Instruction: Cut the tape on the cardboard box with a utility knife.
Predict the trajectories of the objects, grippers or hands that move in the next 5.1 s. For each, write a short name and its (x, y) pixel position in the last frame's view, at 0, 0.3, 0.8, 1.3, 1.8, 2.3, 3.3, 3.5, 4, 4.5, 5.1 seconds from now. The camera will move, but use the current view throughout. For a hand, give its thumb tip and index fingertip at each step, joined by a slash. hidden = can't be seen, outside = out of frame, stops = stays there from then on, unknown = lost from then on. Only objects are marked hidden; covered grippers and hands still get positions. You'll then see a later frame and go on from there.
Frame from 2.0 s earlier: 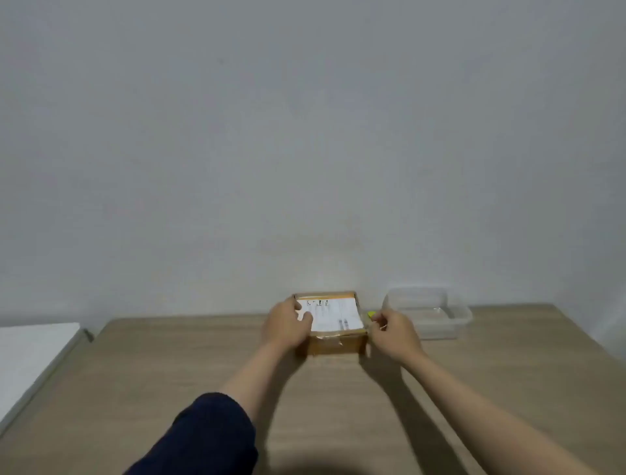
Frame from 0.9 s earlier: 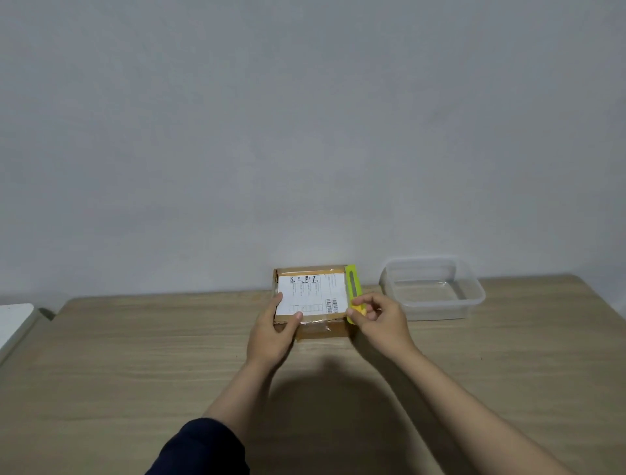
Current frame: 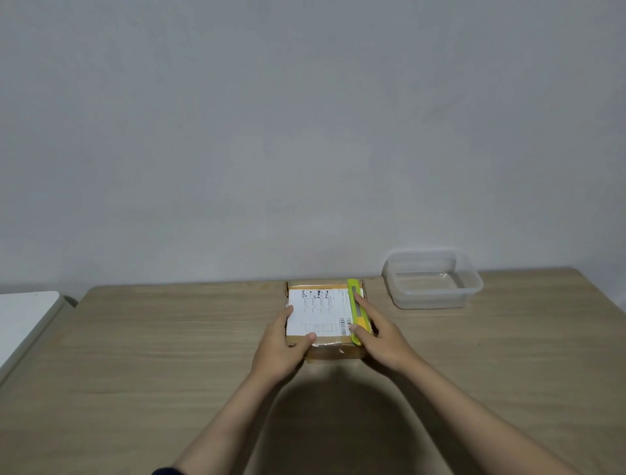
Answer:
cardboard box with white label: (326, 317) (334, 364) (338, 368) (339, 369) (338, 368) (337, 369) (336, 369) (337, 369) (354, 389) (371, 413) (374, 413)
yellow-green utility knife: (359, 310) (373, 357) (419, 360) (412, 363) (403, 357) (393, 362) (409, 403) (423, 399) (438, 416) (458, 413) (444, 408)
left hand: (311, 334)/(290, 307) (319, 383)/(295, 347) (320, 390)/(296, 354) (321, 391)/(298, 355) (319, 388)/(295, 352) (319, 386)/(294, 351) (321, 386)/(291, 351) (322, 387)/(292, 351) (322, 425)/(314, 356) outside/(346, 395) outside/(341, 389)
right hand: (351, 326)/(352, 292) (366, 375)/(367, 333) (420, 380)/(412, 338) (413, 371)/(407, 349) (409, 366)/(398, 347) (395, 373)/(394, 379) (421, 414)/(407, 396) (434, 410)/(421, 390) (443, 430)/(430, 401) (464, 430)/(456, 398) (445, 420)/(441, 394)

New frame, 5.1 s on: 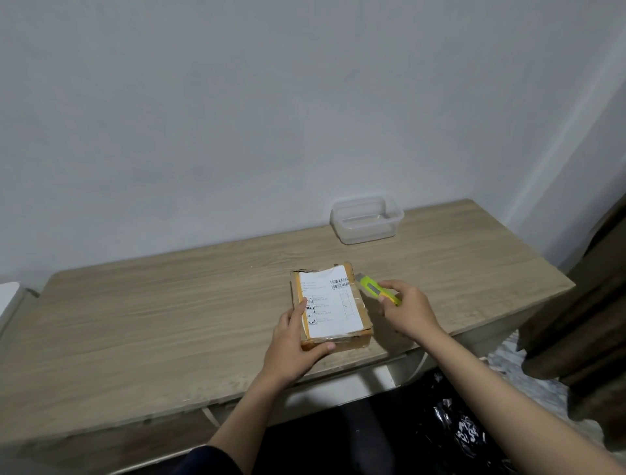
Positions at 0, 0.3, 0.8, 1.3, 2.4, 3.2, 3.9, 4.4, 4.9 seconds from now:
cardboard box with white label: (332, 306) (331, 306) (331, 305) (331, 305) (330, 306) (341, 310) stops
yellow-green utility knife: (379, 291) (381, 290) (380, 295) (386, 311) (399, 317) (405, 310) (398, 304) (388, 297) (391, 301)
left hand: (334, 344)/(307, 298) (334, 344)/(307, 298) (335, 344)/(307, 298) (334, 343)/(306, 298) (315, 354)/(308, 301) (332, 339)/(311, 308) (338, 340)/(311, 304) stops
right hand: (380, 297)/(377, 284) (383, 296)/(379, 283) (382, 299)/(376, 289) (391, 314)/(383, 303) (404, 322)/(395, 306) (408, 317)/(401, 302) (403, 313)/(397, 298) (395, 307)/(393, 304) (400, 308)/(397, 302)

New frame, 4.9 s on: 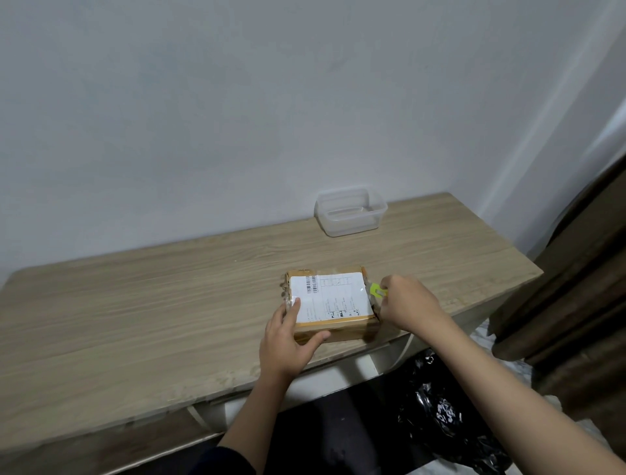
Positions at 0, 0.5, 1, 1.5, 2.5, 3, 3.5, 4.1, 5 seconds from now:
cardboard box with white label: (331, 304) (330, 303) (330, 304) (329, 304) (333, 304) (316, 294) (311, 285) (292, 270) (266, 269)
yellow-green utility knife: (379, 291) (378, 307) (388, 318) (379, 289) (382, 311) (399, 299) (377, 282) (354, 266) (313, 230)
left hand: (330, 331)/(297, 298) (328, 331)/(296, 298) (328, 330)/(296, 298) (328, 332)/(296, 298) (329, 334)/(298, 299) (284, 307)/(267, 287) (333, 320)/(287, 286) (325, 299)/(259, 280) (263, 301)/(236, 281)
right hand: (388, 297)/(384, 292) (390, 319)/(383, 312) (400, 326)/(392, 314) (385, 299)/(382, 293) (392, 320)/(386, 313) (398, 299)/(396, 294) (390, 288)/(376, 272) (367, 274)/(352, 258) (312, 251)/(312, 234)

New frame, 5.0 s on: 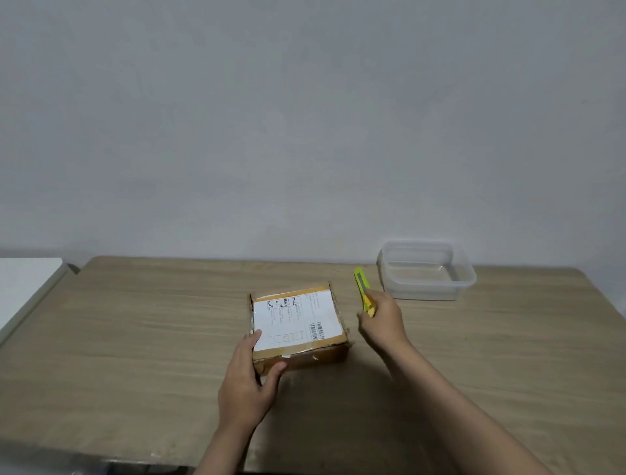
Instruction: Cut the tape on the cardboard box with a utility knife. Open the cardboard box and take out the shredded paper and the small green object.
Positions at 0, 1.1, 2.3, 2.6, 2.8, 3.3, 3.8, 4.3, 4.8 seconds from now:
cardboard box with white label: (297, 326) (298, 323) (306, 346) (308, 333) (310, 339) (312, 360) (313, 354) stops
left hand: (284, 364)/(260, 332) (278, 359)/(240, 322) (273, 309)/(266, 290) (276, 308)/(274, 281) (276, 324)/(256, 283) (281, 345)/(271, 312) (295, 366)/(289, 336) (302, 363)/(303, 348) (301, 372)/(305, 351)
right hand: (361, 312)/(366, 290) (330, 352)/(333, 322) (352, 305)/(358, 289) (327, 316)/(353, 271) (317, 325)/(354, 276) (320, 347)/(344, 306) (306, 402)/(334, 331) (300, 412)/(318, 343) (296, 412)/(312, 356)

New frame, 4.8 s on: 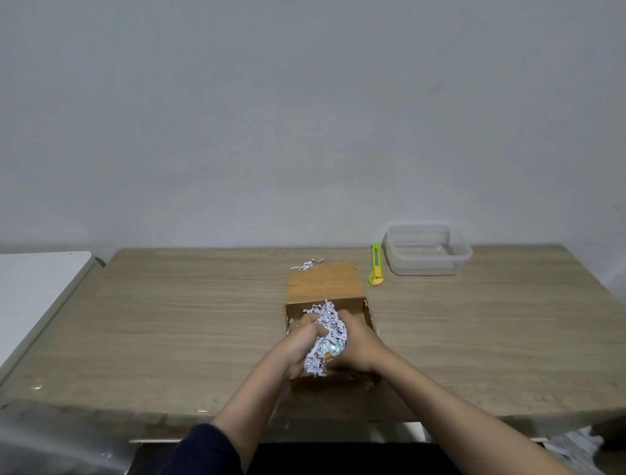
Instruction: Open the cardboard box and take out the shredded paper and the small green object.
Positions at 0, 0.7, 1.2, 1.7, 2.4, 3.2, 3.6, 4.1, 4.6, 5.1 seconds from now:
cardboard box with white label: (330, 325) (330, 325) (330, 325) (330, 325) (330, 325) (343, 319) (363, 310) (341, 311) (344, 317) (344, 317)
clump of white shredded paper: (327, 337) (329, 296) (443, 292) (506, 319) (500, 317) (511, 316) (511, 316) (510, 329) (530, 324) (522, 305)
small green wrapped tube: hidden (344, 330) (448, 326) (507, 351) (507, 349) (515, 349) stops
left hand: (324, 335)/(325, 320) (326, 292)/(333, 274) (433, 286)/(443, 273) (490, 317)/(495, 302) (492, 294)/(471, 283) (428, 364)/(408, 326) (403, 367)/(411, 337) (360, 371)/(373, 345) (483, 328)/(477, 305) (454, 331)/(447, 311)
right hand: (322, 367)/(331, 323) (328, 321)/(332, 273) (435, 320)/(434, 271) (496, 347)/(489, 306) (502, 340)/(494, 295) (446, 361)/(436, 346) (470, 349)/(467, 356) (488, 336)/(480, 337) (512, 323)/(506, 318) (524, 328)/(519, 323)

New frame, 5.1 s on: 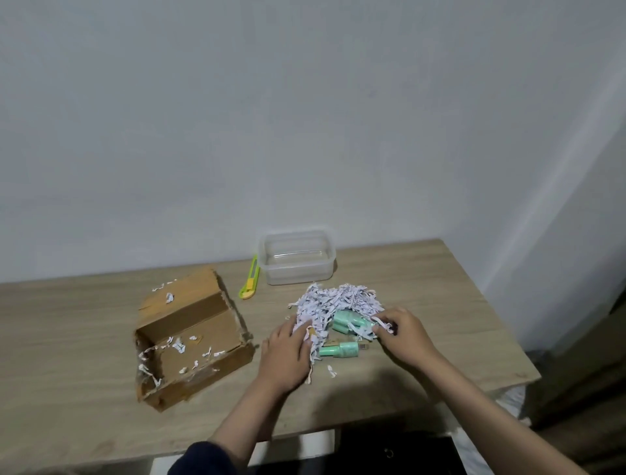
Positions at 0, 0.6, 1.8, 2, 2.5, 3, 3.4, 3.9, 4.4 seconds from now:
small green wrapped tube: (340, 350) (339, 351) (412, 299) stops
pair of green wrapped tubes: (353, 324) (353, 324) (349, 321) (350, 322) (351, 334) (368, 322) (416, 275) (426, 286) (426, 285)
left hand: (308, 339)/(308, 318) (312, 348)/(316, 325) (322, 351)/(313, 319) (321, 350)/(313, 319) (321, 347)/(311, 320) (320, 348)/(312, 325) (320, 348)/(311, 321) (321, 349)/(310, 318) (342, 328)/(331, 302)
right hand: (374, 329)/(373, 324) (345, 361)/(349, 349) (345, 323)/(350, 319) (347, 332)/(358, 316) (358, 327)/(363, 332) (377, 316)/(375, 311) (424, 272)/(426, 266) (436, 285)/(436, 281) (355, 322)/(347, 307)

